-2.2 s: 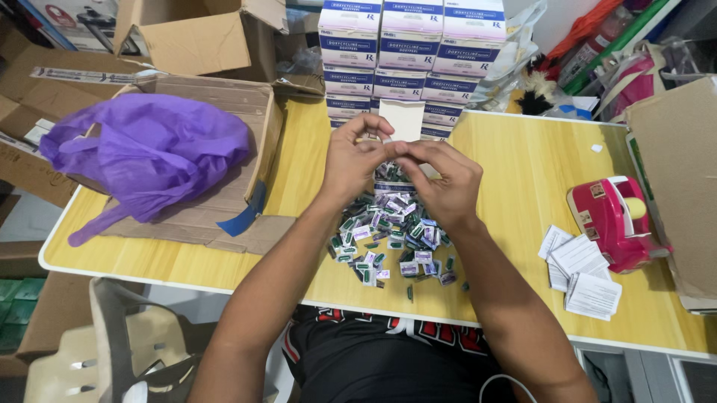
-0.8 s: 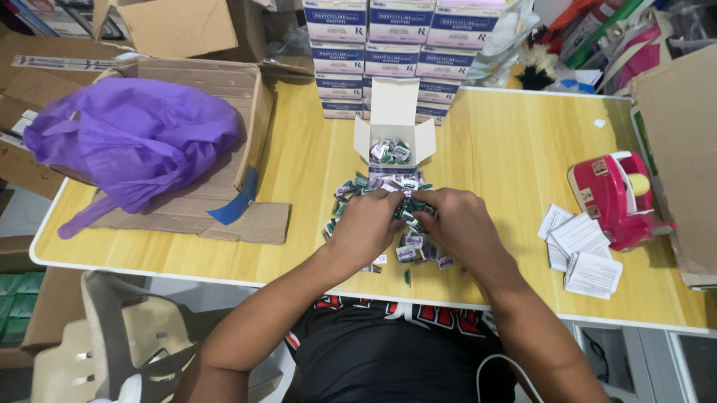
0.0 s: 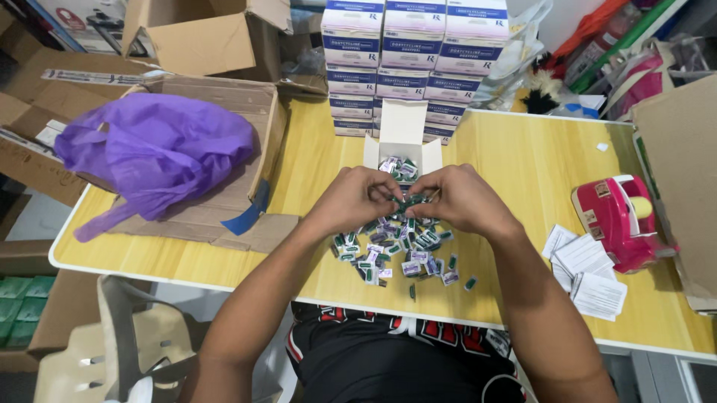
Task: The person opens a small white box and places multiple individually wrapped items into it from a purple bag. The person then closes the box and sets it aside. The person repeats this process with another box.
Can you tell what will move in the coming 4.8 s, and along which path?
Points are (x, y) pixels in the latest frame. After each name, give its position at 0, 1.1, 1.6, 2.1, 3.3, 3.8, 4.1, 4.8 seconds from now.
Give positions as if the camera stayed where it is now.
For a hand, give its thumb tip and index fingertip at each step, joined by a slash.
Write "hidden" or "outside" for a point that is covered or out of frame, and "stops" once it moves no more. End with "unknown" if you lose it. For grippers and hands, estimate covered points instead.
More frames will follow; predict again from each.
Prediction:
bunch of green capsule blister packets: (406, 200) (414, 171) (434, 147) (433, 148) hidden hidden hidden hidden
green capsule blister packet: hidden hidden hidden hidden (396, 215) (407, 174) (409, 161) (423, 154)
left hand: (393, 210)/(397, 199) (387, 152)/(395, 124) (382, 194)/(386, 167) (393, 142)/(401, 121) (384, 233)/(394, 221) (400, 171)/(404, 162) (402, 161)/(406, 152) (390, 155)/(372, 142)
right hand: (409, 217)/(412, 195) (418, 172)/(425, 159) (414, 145)/(428, 129) (428, 154)/(442, 137) (425, 153)/(428, 146) (407, 188)/(411, 162) (421, 166)/(421, 153) (429, 146)/(430, 138)

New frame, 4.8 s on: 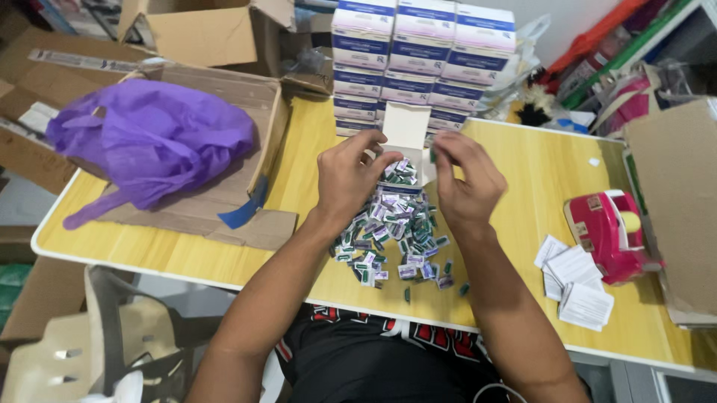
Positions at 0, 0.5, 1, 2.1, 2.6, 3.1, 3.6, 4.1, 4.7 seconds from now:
bunch of green capsule blister packets: hidden hidden (423, 220) (406, 158) (413, 157) (406, 161) (400, 150) (400, 152) (406, 142)
left hand: (398, 154)/(381, 139) (406, 170)/(405, 154) (420, 250)/(428, 209) (408, 161)/(408, 142) (412, 166)/(416, 144) (408, 160)/(411, 147) (392, 160)/(400, 144) (400, 157)/(399, 145) (395, 160)/(405, 141)
right hand: (439, 147)/(441, 139) (441, 155)/(441, 145) (456, 151)/(451, 137) (413, 171)/(418, 147) (424, 164)/(429, 150) (417, 172)/(419, 160) (434, 160)/(444, 146) (435, 163)/(440, 153) (442, 159)/(447, 150)

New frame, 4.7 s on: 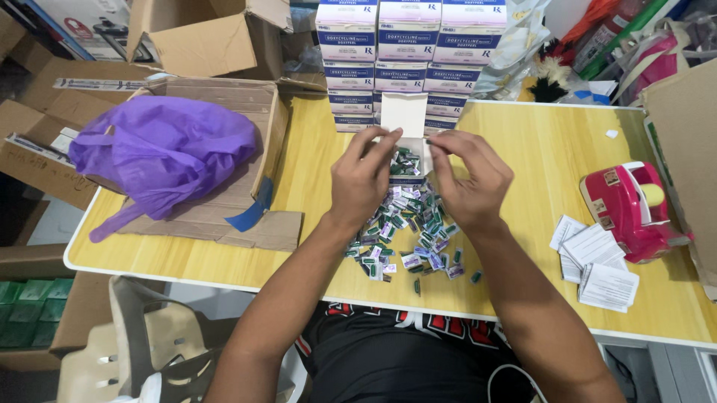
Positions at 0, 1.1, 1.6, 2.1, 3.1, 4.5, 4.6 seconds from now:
left hand: (389, 152)/(397, 132) (441, 218)/(437, 191) (429, 218)/(433, 210) (402, 154)/(402, 142) (399, 158)/(394, 150) (421, 206)/(428, 196) (417, 197)/(423, 187)
right hand: (434, 147)/(438, 136) (451, 135)/(452, 126) (448, 138)/(448, 129) (418, 160)/(417, 143) (429, 148)/(434, 143) (450, 199)/(443, 194) (448, 202)/(441, 195)

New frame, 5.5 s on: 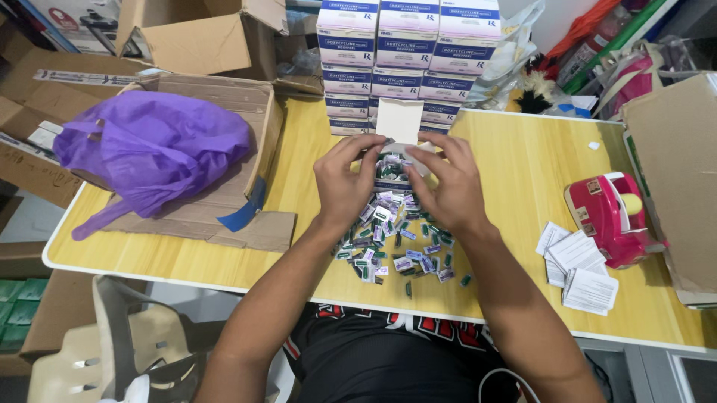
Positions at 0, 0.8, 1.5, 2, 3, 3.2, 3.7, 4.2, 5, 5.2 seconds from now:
green capsule blister packet: hidden hidden (408, 218) (405, 180) (390, 134) (401, 138) (408, 145) hidden hidden hidden
left hand: (376, 147)/(381, 136) (401, 173)/(397, 164) (407, 233)/(413, 214) (409, 186)/(407, 175) (394, 140)/(391, 130) (401, 149)/(398, 137) (401, 150)/(401, 142) (400, 157)/(401, 146) (439, 214)/(435, 183) (432, 267)/(442, 215)
right hand: (410, 169)/(411, 149) (419, 166)/(416, 156) (450, 146)/(448, 139) (425, 155)/(425, 147) (396, 157)/(397, 129) (407, 153)/(409, 133) (416, 156)/(415, 142) (461, 133)/(466, 123) (461, 130)/(465, 118) (467, 128)/(471, 116)

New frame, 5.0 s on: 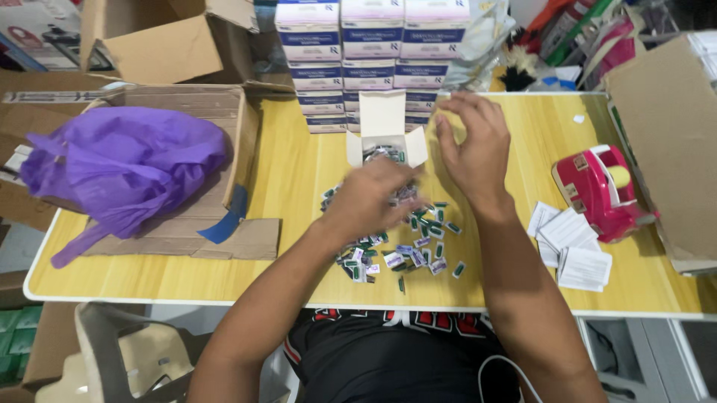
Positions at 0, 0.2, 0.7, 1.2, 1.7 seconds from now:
green capsule blister packet: hidden hidden hidden (381, 143) (374, 130)
left hand: (425, 206)/(419, 174) (423, 260)/(430, 206) (407, 214)/(414, 209) (375, 140)/(376, 128) (365, 139)/(364, 130)
right hand: (442, 118)/(444, 105) (447, 115)/(451, 103) (437, 120)/(438, 108) (383, 156)/(385, 128) (412, 137)/(417, 120)

